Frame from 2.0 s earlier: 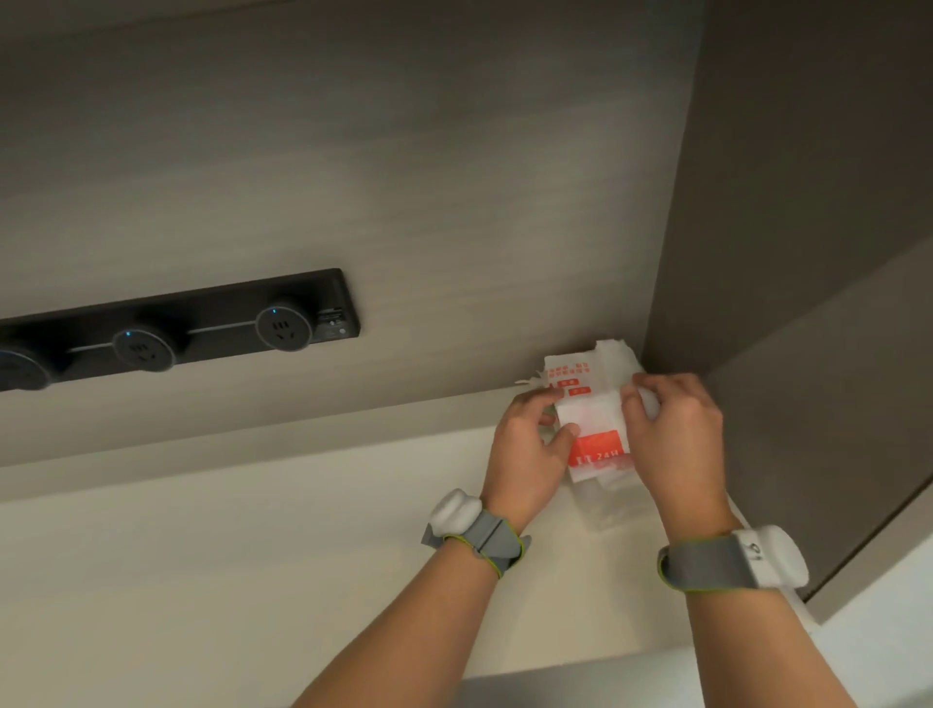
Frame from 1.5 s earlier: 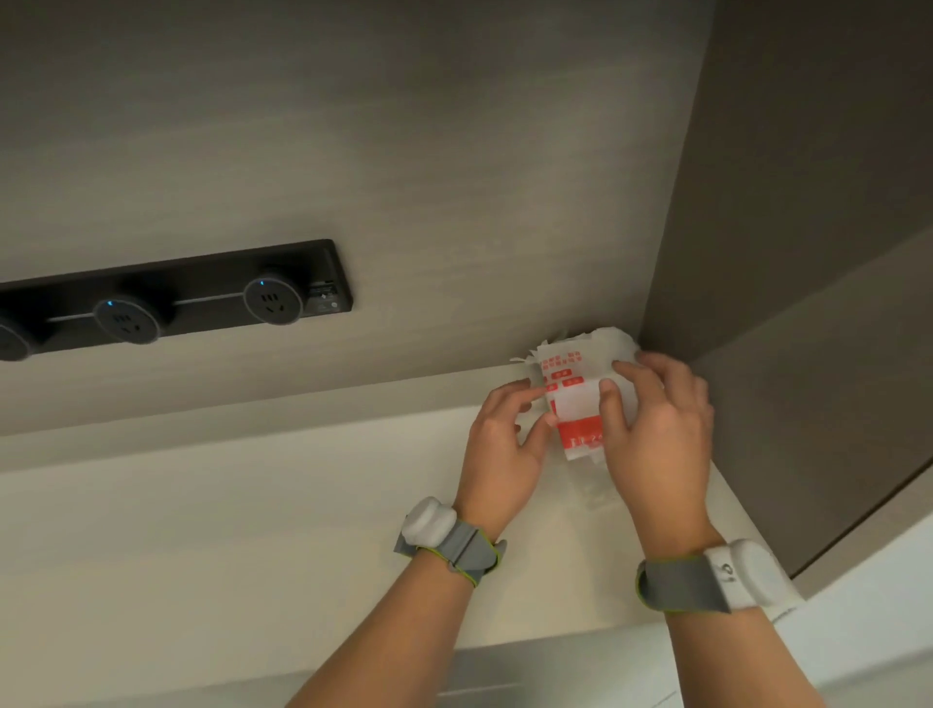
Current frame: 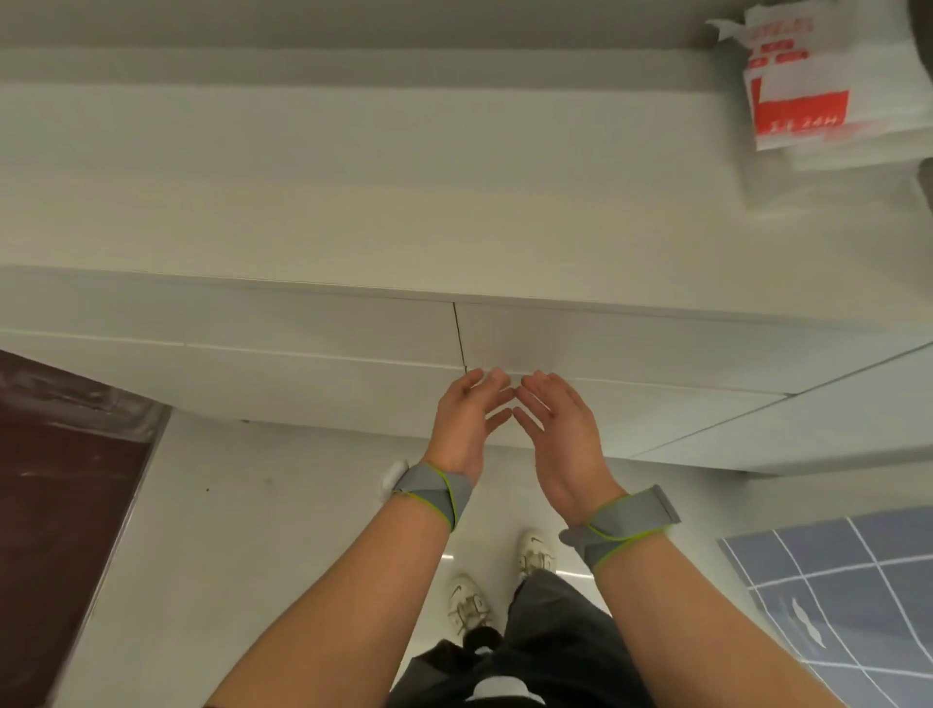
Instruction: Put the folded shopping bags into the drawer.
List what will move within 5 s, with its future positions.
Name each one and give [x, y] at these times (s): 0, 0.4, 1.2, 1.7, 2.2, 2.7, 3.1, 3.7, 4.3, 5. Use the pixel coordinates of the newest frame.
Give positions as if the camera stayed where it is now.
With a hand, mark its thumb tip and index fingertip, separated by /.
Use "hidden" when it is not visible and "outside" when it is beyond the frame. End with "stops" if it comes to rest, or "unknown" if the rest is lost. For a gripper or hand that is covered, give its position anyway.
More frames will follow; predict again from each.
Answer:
folded white shopping bag with red print: [834, 70] [834, 70] [834, 70] [834, 70] [834, 70] [834, 70] [834, 70] [840, 65] [800, 73] [799, 100]
stack of folded white plastic bags: [845, 153] [845, 153] [845, 153] [845, 153] [845, 153] [845, 153] [845, 153] [825, 154] [770, 165] [767, 214]
white cabinet drawer: [671, 347] [671, 347] [686, 445] [683, 529] [663, 493] stops
left hand: [501, 375]/[491, 373] [507, 351]/[517, 352] [489, 460]/[502, 452] [494, 589]/[508, 548] [554, 647]/[560, 615] [748, 633]/[745, 550] [921, 220]/[911, 170] [862, 48]/[809, 47] [799, 87]/[773, 69] [784, 88]/[765, 15]
right hand: [535, 380]/[536, 375] [553, 357]/[554, 350] [576, 473]/[551, 448] [584, 604]/[549, 567] [613, 656]/[584, 637] [854, 604]/[799, 542] outside outside [857, 108]/[889, 100] [846, 148]/[882, 107]

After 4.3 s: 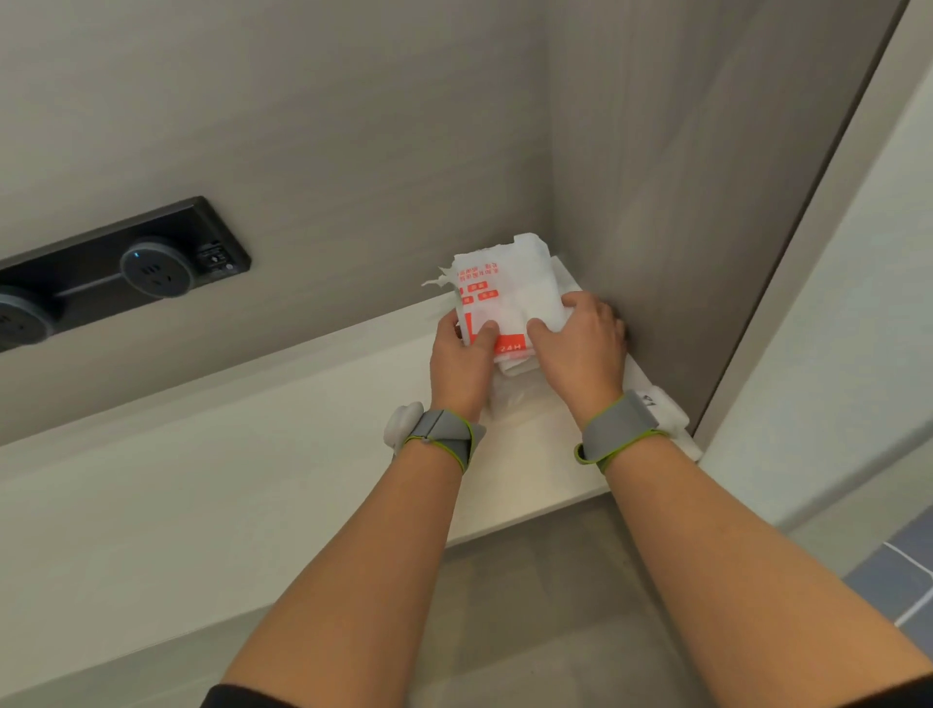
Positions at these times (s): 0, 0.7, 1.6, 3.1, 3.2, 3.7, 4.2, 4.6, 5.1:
folded white shopping bag with red print: [507, 295] [486, 341] [419, 590] [442, 619] [443, 617] [444, 629] [433, 617] stops
stack of folded white plastic bags: [515, 365] [494, 432] outside outside outside outside outside stops
white cabinet drawer: [547, 642] [547, 642] [547, 642] [547, 642] [547, 642] [547, 642] [547, 642] [547, 642] outside
left hand: [491, 324]/[476, 311] [441, 368]/[409, 328] [370, 685]/[357, 628] [431, 662]/[403, 632] [435, 663]/[406, 629] [427, 670]/[398, 636] outside outside outside
right hand: [535, 324]/[560, 304] [505, 388]/[526, 342] [478, 656]/[496, 594] [474, 612]/[490, 601] [476, 610]/[491, 595] [472, 619]/[489, 582] outside/[445, 664] outside outside

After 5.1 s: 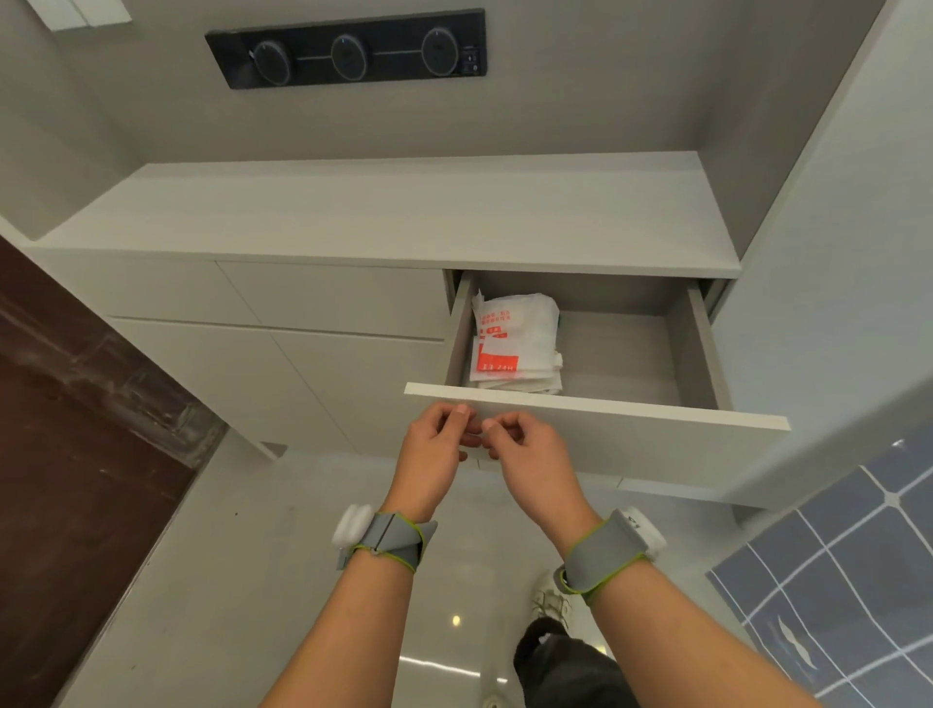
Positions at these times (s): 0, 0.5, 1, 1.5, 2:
white cabinet drawer: [590, 409] [589, 363] [591, 297] [590, 295] [574, 276]
left hand: [460, 408]/[476, 420] [471, 353]/[486, 368] [485, 284]/[499, 300] [481, 283]/[498, 298] [474, 261]/[490, 266]
right hand: [487, 420]/[483, 429] [506, 351]/[491, 364] [522, 283]/[514, 296] [522, 275]/[510, 295] [500, 248]/[493, 252]

